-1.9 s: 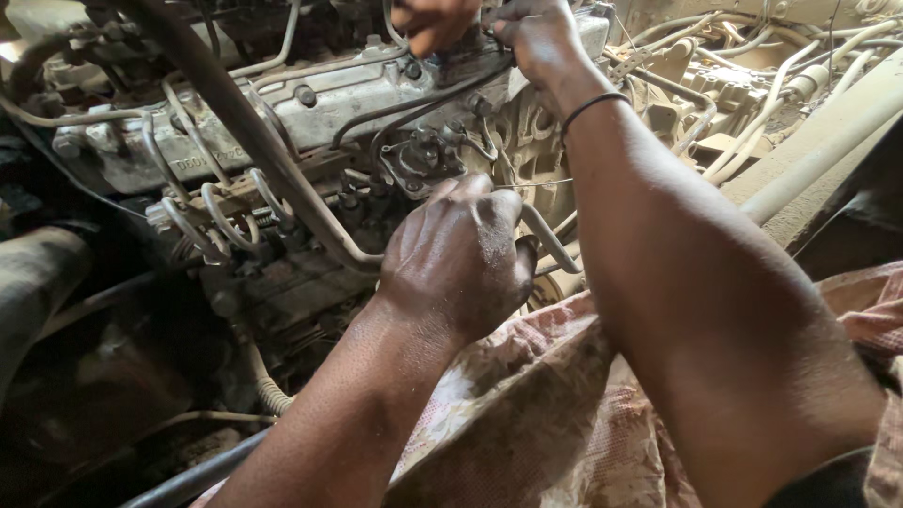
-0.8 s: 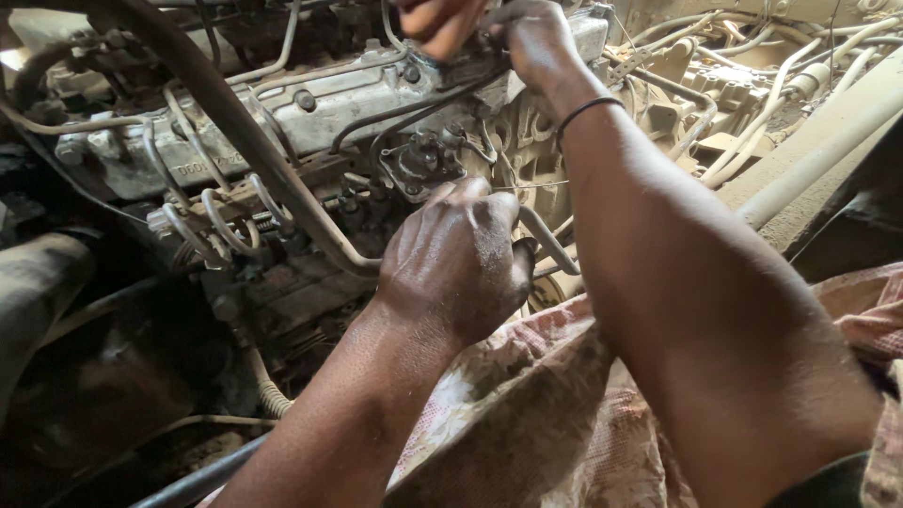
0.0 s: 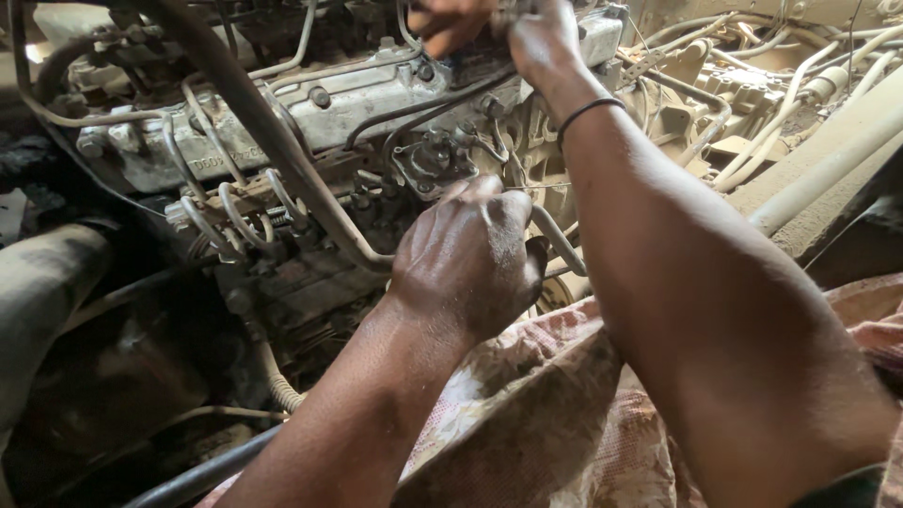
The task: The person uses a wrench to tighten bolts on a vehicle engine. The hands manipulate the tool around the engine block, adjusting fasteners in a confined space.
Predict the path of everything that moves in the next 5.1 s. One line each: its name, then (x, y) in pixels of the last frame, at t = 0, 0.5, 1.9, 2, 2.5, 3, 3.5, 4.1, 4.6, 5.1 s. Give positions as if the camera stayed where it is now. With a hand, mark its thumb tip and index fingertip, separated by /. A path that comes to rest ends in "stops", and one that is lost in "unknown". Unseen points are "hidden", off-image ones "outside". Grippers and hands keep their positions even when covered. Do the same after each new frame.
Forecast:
metal wrench: hidden hidden hidden outside outside (434, 1) (436, 5) hidden hidden hidden
left hand: (510, 241)/(517, 209) (507, 247)/(510, 212) (510, 231)/(498, 218) (505, 232)/(500, 215) (506, 226)/(500, 220) (497, 220)/(493, 226) (505, 229)/(494, 226) (503, 226)/(493, 222) (510, 217)/(478, 201) (471, 235)/(449, 222)
right hand: (496, 17)/(497, 16) (489, 9)/(488, 19) (459, 33)/(463, 32) (448, 32)/(457, 30) (449, 32)/(457, 31) (452, 11)/(464, 16) (439, 31)/(464, 22) (449, 28)/(459, 22) (442, 21)/(452, 26) unknown

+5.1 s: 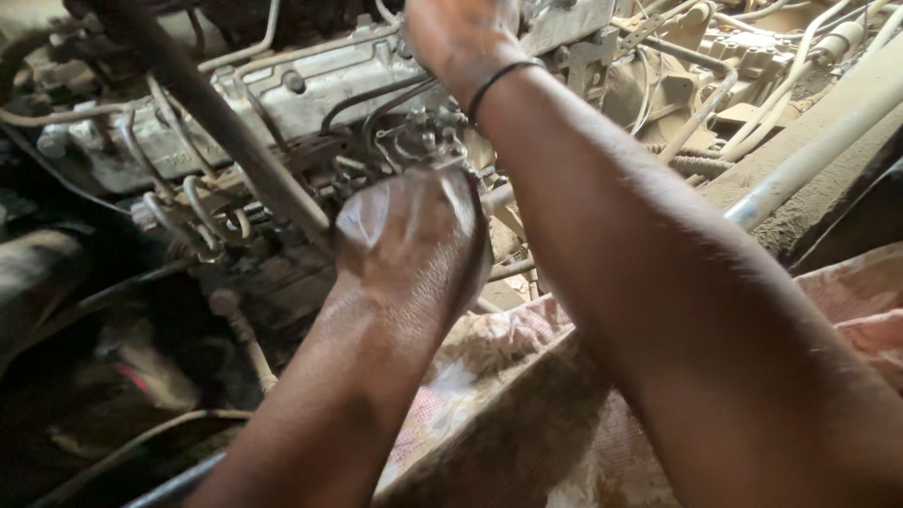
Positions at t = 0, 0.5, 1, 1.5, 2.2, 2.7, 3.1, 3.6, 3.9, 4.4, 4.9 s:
left hand: (461, 227)/(439, 214) (473, 213)/(456, 204) (494, 209)/(477, 165) (482, 210)/(462, 201) (453, 229)/(451, 243) (456, 231)/(449, 246) (463, 218)/(455, 230) (459, 214)/(460, 227) (456, 235)/(454, 244) (459, 235)/(457, 233) (467, 236)/(455, 236)

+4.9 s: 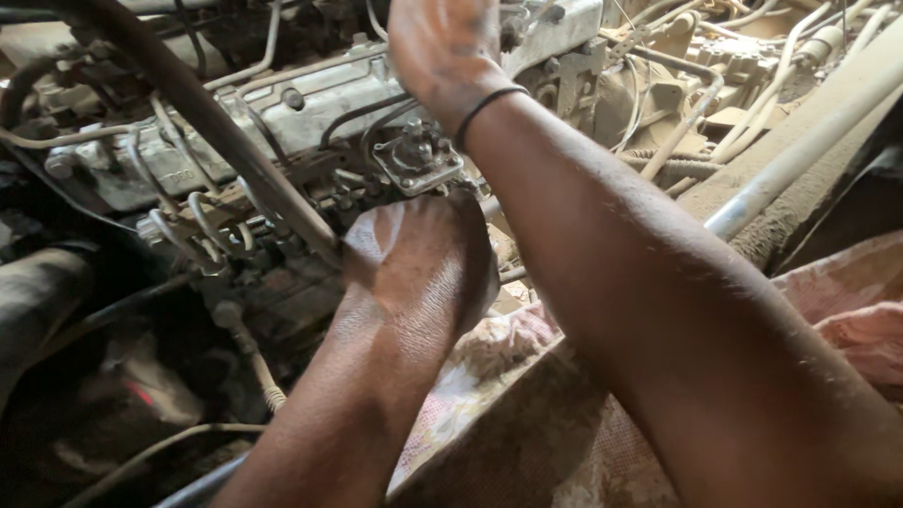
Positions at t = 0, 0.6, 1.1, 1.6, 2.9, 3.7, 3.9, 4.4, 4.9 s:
left hand: (463, 242)/(452, 243) (466, 241)/(457, 228) (467, 224)/(460, 216) (459, 237)/(452, 244) (466, 222)/(460, 198) (454, 237)/(453, 234) (457, 207)/(448, 195) (455, 251)/(454, 240) (472, 217)/(464, 194)
right hand: outside/(422, 21) (416, 31)/(422, 42) (422, 5)/(429, 10) (419, 10)/(425, 14) outside (412, 16)/(418, 11) (423, 18)/(428, 9) outside (410, 5)/(414, 2)

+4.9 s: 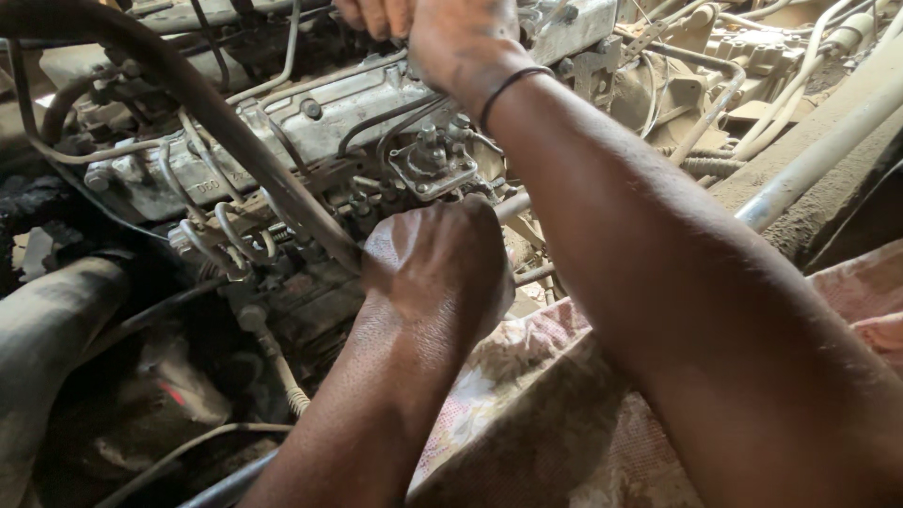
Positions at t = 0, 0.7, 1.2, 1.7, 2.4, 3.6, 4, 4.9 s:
left hand: (483, 225)/(475, 202) (468, 249)/(465, 243) (477, 224)/(462, 214) (473, 247)/(466, 244) (482, 249)/(477, 255) (478, 240)/(468, 246) (476, 238)/(467, 237) (503, 211)/(488, 214)
right hand: (419, 23)/(422, 19) (417, 28)/(423, 27) (410, 11)/(402, 37) unknown

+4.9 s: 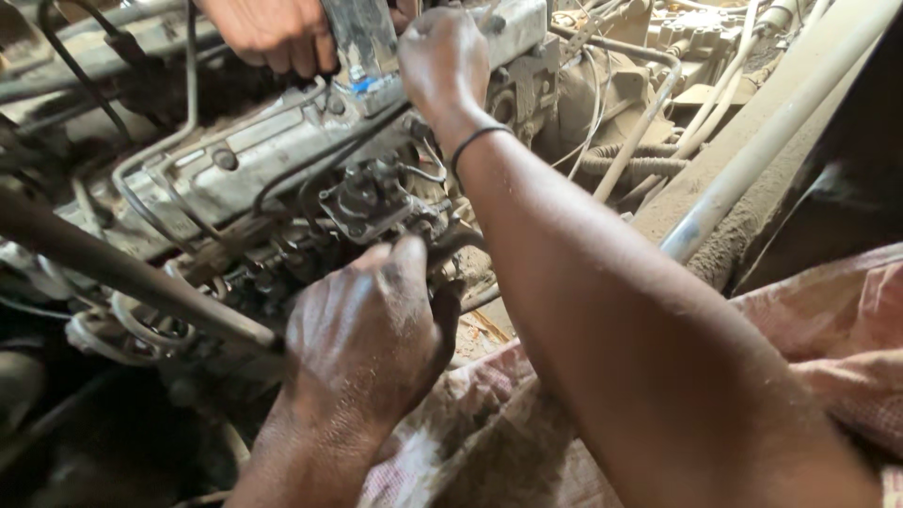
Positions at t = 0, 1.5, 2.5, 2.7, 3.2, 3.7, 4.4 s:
left hand: (425, 274)/(412, 275) (438, 287)/(434, 286) (348, 69)/(340, 73) (348, 55)/(335, 62) (355, 55)/(344, 67) (354, 56)/(339, 61) (434, 173)/(362, 81)
right hand: (415, 29)/(410, 33) (416, 50)/(416, 35) (419, 52)/(409, 40) (421, 45)/(414, 27) (414, 35)/(415, 28) (410, 26)/(409, 34) (411, 26)/(406, 22)

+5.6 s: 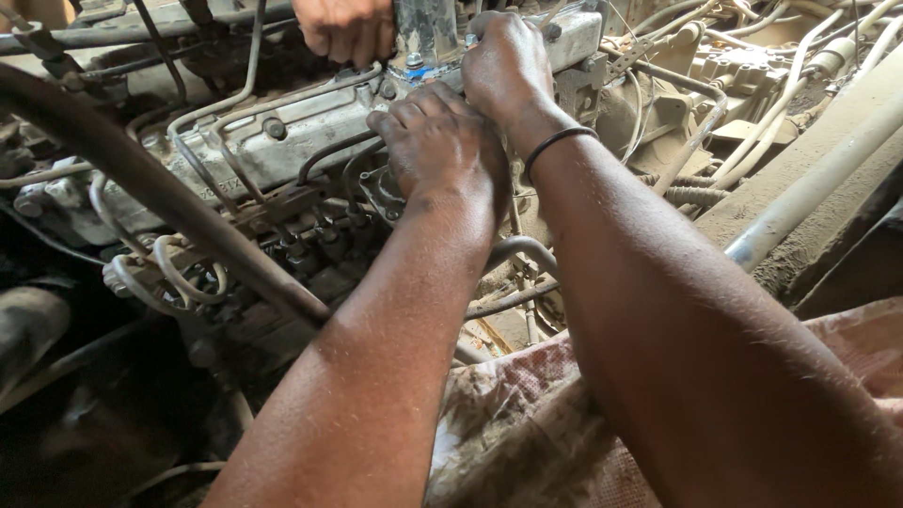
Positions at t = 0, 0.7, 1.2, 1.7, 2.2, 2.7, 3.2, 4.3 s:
left hand: (481, 175)/(426, 88) (481, 186)/(428, 96) (479, 182)/(429, 100) (482, 183)/(426, 93) (478, 159)/(424, 87) (464, 180)/(429, 95) (464, 186)/(427, 83) (502, 200)/(471, 108)
right hand: (481, 49)/(471, 28) (482, 50)/(471, 29) (478, 50)/(470, 30) (479, 46)/(470, 30) (488, 32)/(477, 23) (536, 3)/(529, 4) (510, 11)/(509, 23) (498, 38)/(500, 31)

